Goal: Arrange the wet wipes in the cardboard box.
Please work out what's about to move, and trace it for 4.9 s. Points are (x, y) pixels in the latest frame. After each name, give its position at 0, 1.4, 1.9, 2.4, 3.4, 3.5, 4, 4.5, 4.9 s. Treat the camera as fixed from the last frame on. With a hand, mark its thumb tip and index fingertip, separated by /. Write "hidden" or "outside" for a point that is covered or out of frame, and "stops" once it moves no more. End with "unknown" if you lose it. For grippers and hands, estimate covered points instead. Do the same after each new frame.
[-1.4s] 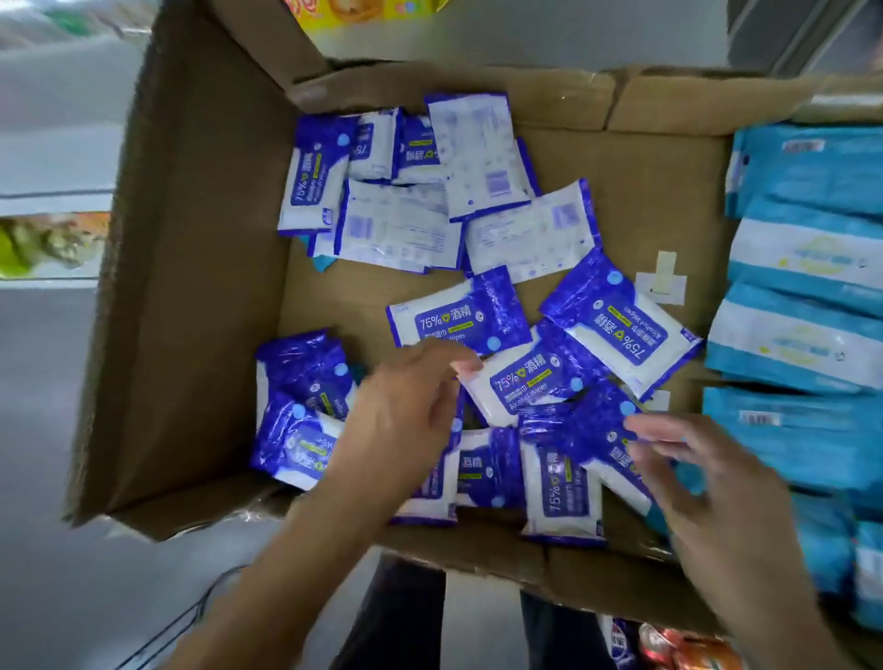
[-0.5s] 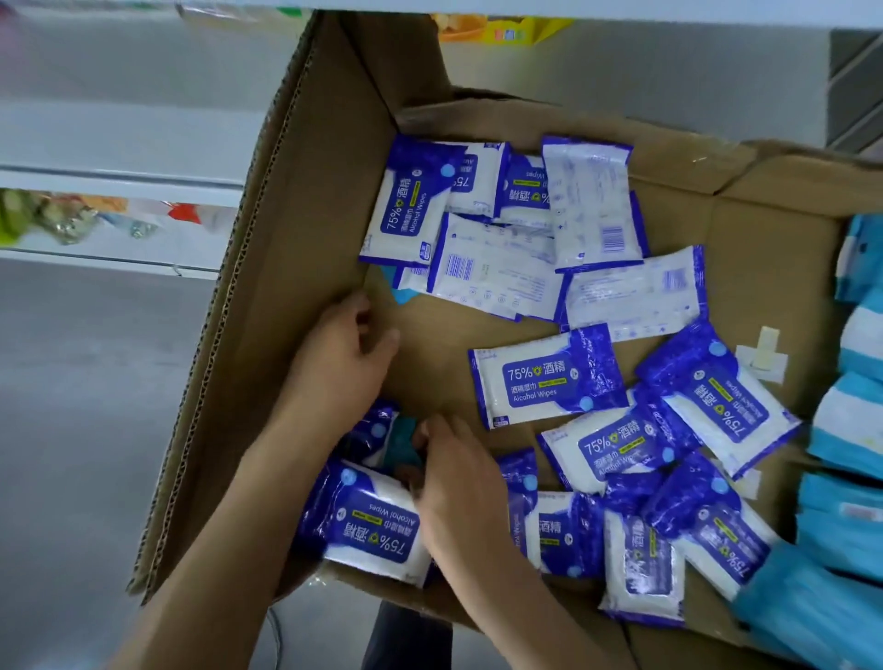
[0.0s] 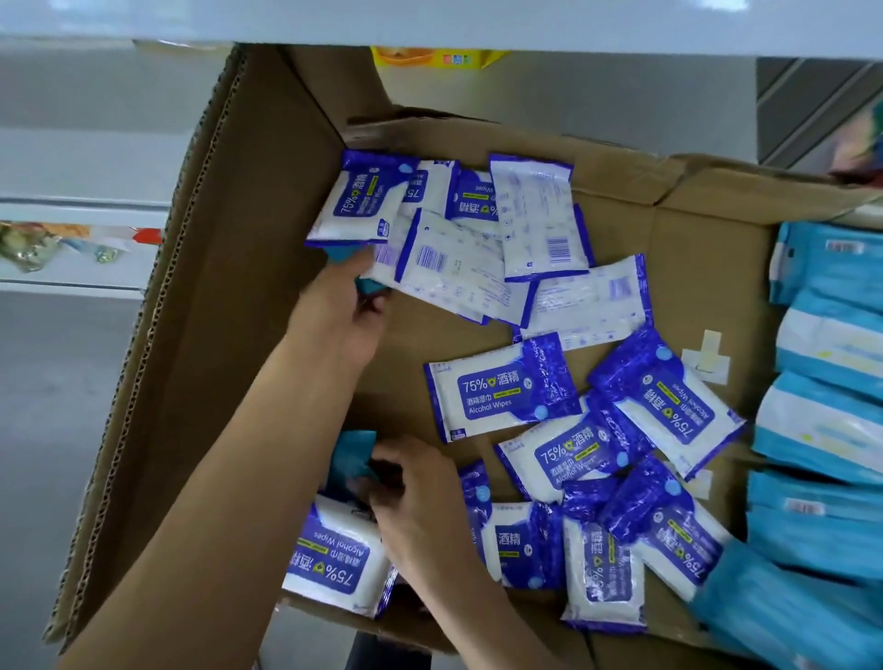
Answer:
blue and white wipes pack: (362, 200) (362, 200) (389, 204) (402, 232) (420, 216) (418, 216) (415, 199) (391, 222) (391, 222)
blue and white wipes pack: (538, 217) (538, 217) (524, 199) (536, 304) (518, 344) (528, 332) (544, 255) (519, 205) (519, 205)
blue and white wipes pack: (462, 269) (462, 269) (462, 269) (462, 269) (462, 269) (462, 269) (462, 269) (435, 386) (421, 394)
blue and white wipes pack: hidden (477, 253) (477, 253) (477, 253) (477, 253) (477, 253) (477, 253) (515, 383) (532, 347)
blue and white wipes pack: (666, 401) (740, 407) (640, 336) stops
left hand: (381, 249)/(376, 251) (712, 453)/(746, 402) (414, 241)/(377, 178) (415, 270)/(416, 201) (421, 262)/(437, 198) (403, 264)/(434, 202) (403, 239)/(449, 189) (436, 381)/(438, 316) (414, 389)/(416, 326)

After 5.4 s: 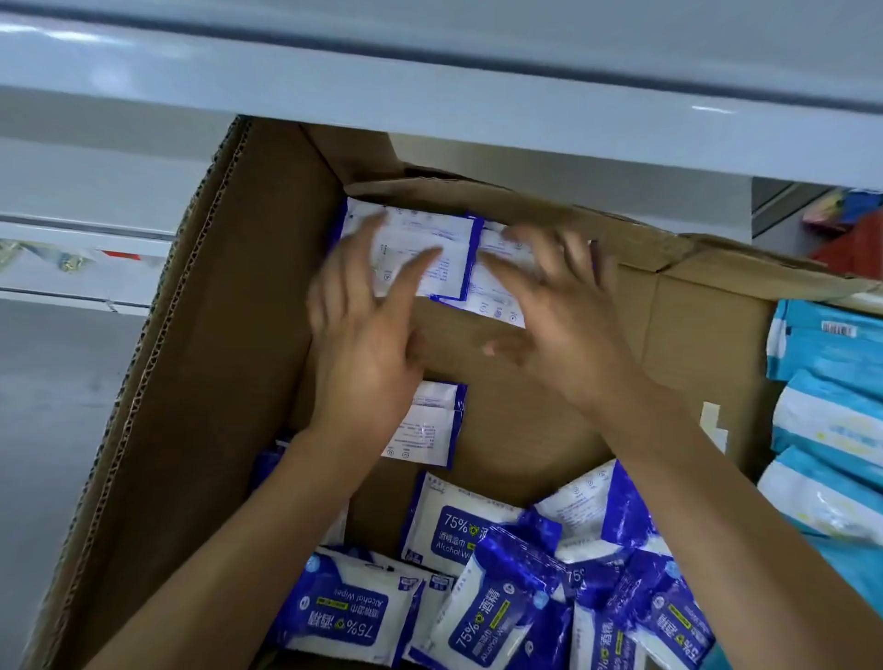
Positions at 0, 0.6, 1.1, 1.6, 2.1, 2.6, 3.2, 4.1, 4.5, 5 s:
blue and white wipes pack: (421, 421) (400, 418) (385, 344) (383, 347) hidden hidden hidden hidden hidden hidden
blue and white wipes pack: (504, 276) (528, 268) stops
blue and white wipes pack: (582, 500) (578, 506) (529, 369) (532, 364) (532, 364) hidden hidden hidden hidden hidden
blue and white wipes pack: (466, 528) (466, 528) (466, 528) (471, 455) (407, 346) (387, 348) (387, 348) hidden hidden hidden
blue and white wipes pack: (632, 511) (632, 511) (632, 511) (660, 505) (519, 365) (534, 358) (534, 358) hidden hidden hidden
blue and white wipes pack: (493, 605) (493, 605) (493, 605) (493, 605) (493, 605) (484, 625) (541, 524) (534, 350) (548, 356) (548, 356)
blue and white wipes pack: (312, 495) (312, 495) (312, 495) (312, 495) (312, 495) (313, 524) (309, 488) (412, 345) (405, 351) (405, 351)
blue and white wipes pack: hidden hidden hidden hidden hidden hidden (343, 529) (343, 529) (339, 474) (351, 497)
blue and white wipes pack: (584, 560) (584, 560) (584, 560) (584, 560) (584, 560) (584, 560) (584, 560) (584, 560) (576, 582) (515, 445)
left hand: (412, 333)/(424, 244) (404, 493)/(442, 395) (452, 423)/(458, 374) (453, 468)/(459, 458) (366, 351)/(388, 306) (335, 524)/(345, 502) (324, 475)/(350, 462) (400, 386)/(419, 325) (318, 537)/(379, 454) (354, 479)/(393, 440)
right hand: (494, 343)/(492, 255) (589, 546)/(571, 484) (547, 350)/(537, 337) (637, 564)/(655, 463) (520, 397)/(513, 349) (488, 615)/(490, 551) (567, 494)/(590, 504) (525, 396)/(586, 315) (568, 594)/(568, 544) (522, 455)/(508, 404)

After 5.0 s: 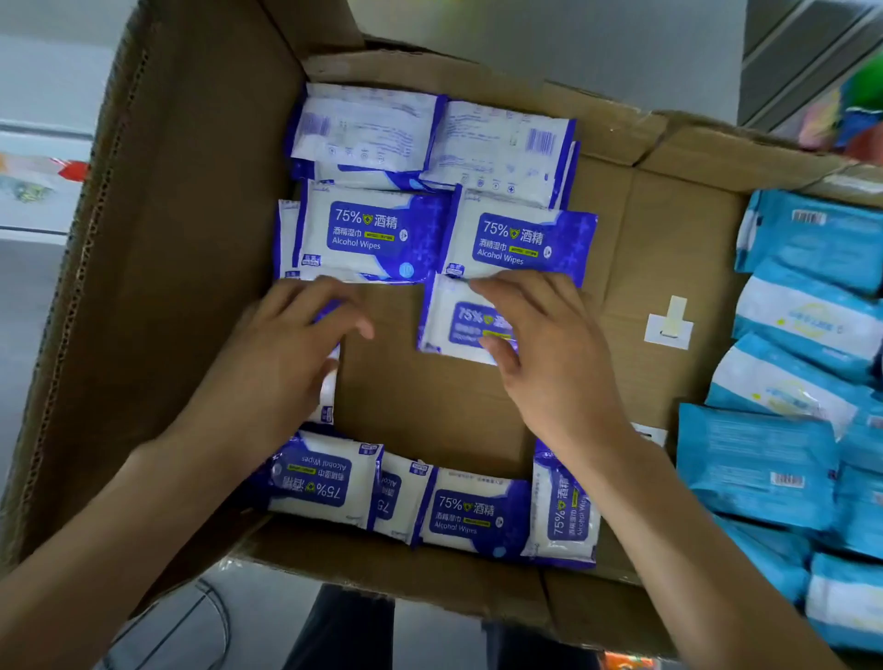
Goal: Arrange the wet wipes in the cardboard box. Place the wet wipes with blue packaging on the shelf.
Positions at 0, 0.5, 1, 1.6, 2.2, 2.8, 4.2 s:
blue and white wipes pack: (317, 366) (378, 353) (367, 326) hidden hidden hidden hidden
blue and white wipes pack: (480, 322) (494, 333) (499, 336) (499, 336) hidden hidden hidden
blue and white wipes pack: (317, 479) (317, 479) (337, 500) (371, 324) (352, 323) (352, 323) hidden
blue and white wipes pack: (618, 478) (618, 478) (616, 527) (606, 507) (490, 332) (493, 331) hidden
blue and white wipes pack: (564, 504) (564, 504) (564, 504) (564, 504) (554, 460) (543, 416) hidden
blue and white wipes pack: hidden hidden hidden (298, 478) (317, 481) (326, 390) (311, 337)
blue and white wipes pack: (397, 496) (397, 496) (397, 496) (397, 496) (397, 496) (397, 496) (736, 654)
blue and white wipes pack: (475, 512) (475, 512) (475, 512) (475, 512) (475, 512) (475, 512) outside
left hand: (328, 369)/(363, 328) (332, 424)/(403, 363) (365, 466)/(377, 427) (374, 332)/(390, 267) (340, 483)/(361, 391) (309, 437)/(318, 330) (692, 542)/(665, 459)
right hand: (490, 340)/(476, 290) (525, 392)/(492, 343) (600, 472)/(610, 458) (583, 569)/(589, 463) (483, 380)/(493, 318) (536, 460)/(552, 383) outside

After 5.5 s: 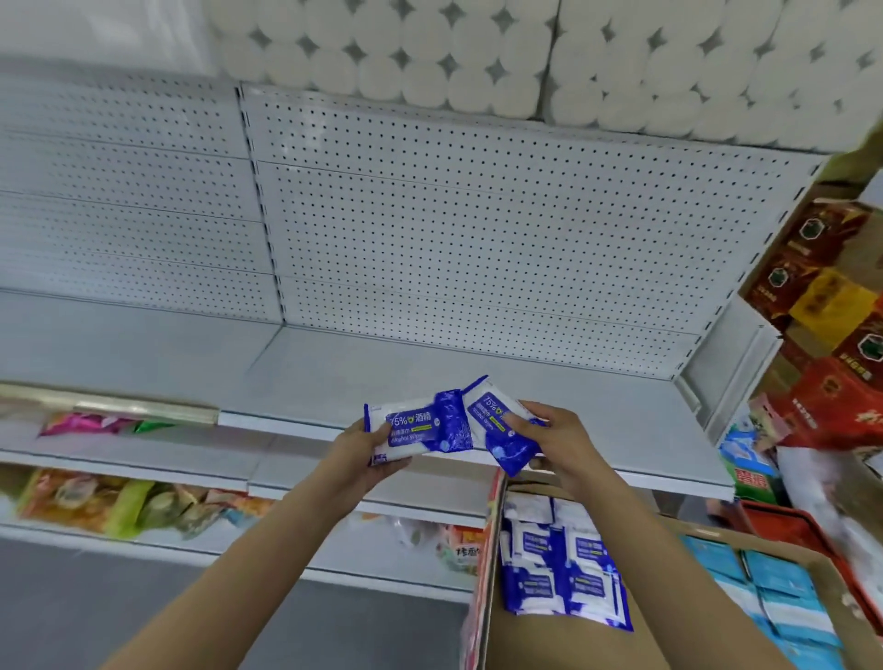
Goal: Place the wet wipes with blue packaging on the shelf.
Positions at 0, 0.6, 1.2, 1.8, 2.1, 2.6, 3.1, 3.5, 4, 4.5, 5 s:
blue and white wipes pack: (417, 426) (343, 337) (300, 335) (275, 341) (291, 338) (314, 328) stops
blue and white wipes pack: (499, 423) (407, 339) (342, 325) (316, 317) (315, 312) (315, 306) hidden hidden hidden hidden hidden
left hand: (391, 428)/(398, 422) (323, 339)/(322, 340) (276, 332)/(278, 331) (249, 334)/(254, 329) (267, 329)/(269, 327) (292, 320)/(295, 317) (295, 314)/(291, 313) (290, 300)/(290, 286) (335, 287)/(337, 270) (387, 332)/(394, 313) (511, 485)/(519, 462)
right hand: (504, 419)/(506, 406) (405, 341)/(413, 339) (346, 327)/(351, 327) (323, 313)/(326, 317) (334, 310)/(338, 315) (326, 323)/(325, 320) (337, 319)/(335, 316) (347, 301)/(351, 299) (370, 289)/(376, 279) (407, 339)/(423, 322) (556, 507)/(572, 491)

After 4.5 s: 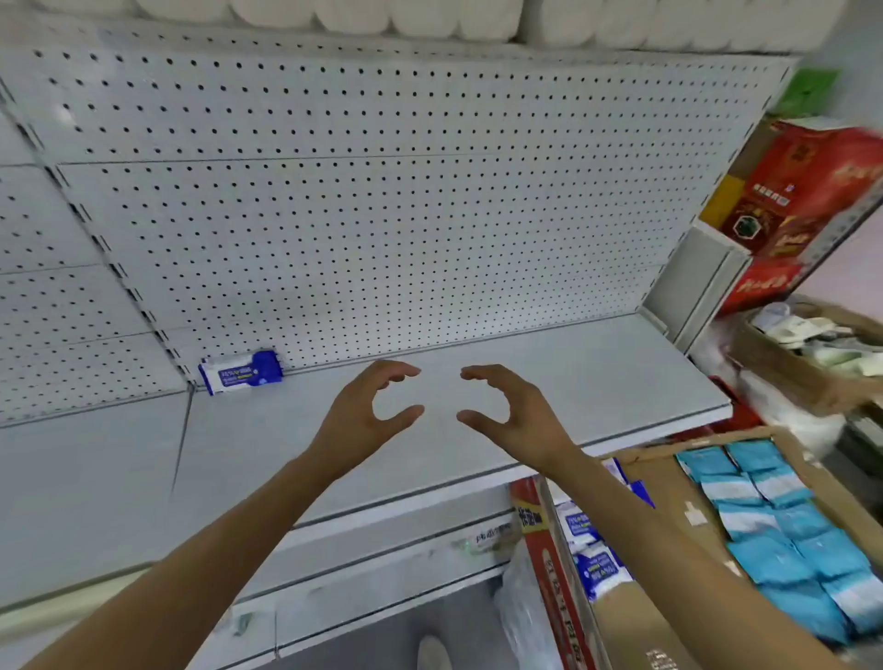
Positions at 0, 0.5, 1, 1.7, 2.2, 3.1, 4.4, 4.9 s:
blue and white wipes pack: hidden (639, 541) (639, 541) (632, 546) (655, 492) (377, 411) (232, 370) (232, 368)
blue and white wipes pack: hidden (656, 575) (614, 553) (612, 552) (602, 507) (334, 445) (218, 456) (263, 416)
left hand: (424, 407)/(420, 374) (627, 532)/(617, 496) (632, 570)/(614, 535) (616, 536)/(599, 519) (600, 503)/(591, 491) (306, 464)/(298, 450) (165, 446)/(166, 433) (208, 399)/(206, 394)
right hand: (459, 410)/(464, 374) (677, 534)/(676, 504) (698, 560)/(689, 537) (644, 562)/(630, 522) (655, 485)/(652, 486) (391, 430)/(389, 417) (250, 378)/(262, 376) (258, 391)/(258, 385)

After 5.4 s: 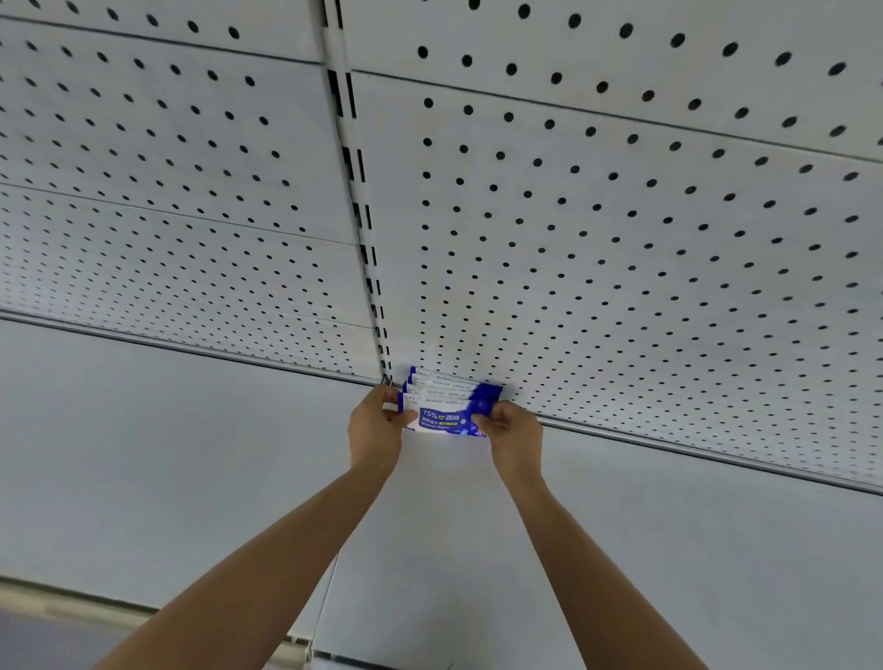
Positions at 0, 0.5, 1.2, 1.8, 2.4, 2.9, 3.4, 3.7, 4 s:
blue and white wipes pack: (447, 414) (441, 407) (438, 387) stops
left hand: (413, 410)/(401, 406) (442, 444)/(429, 401) outside outside outside outside outside outside outside
right hand: (476, 419)/(486, 426) (525, 436)/(528, 411) outside outside outside outside outside outside outside

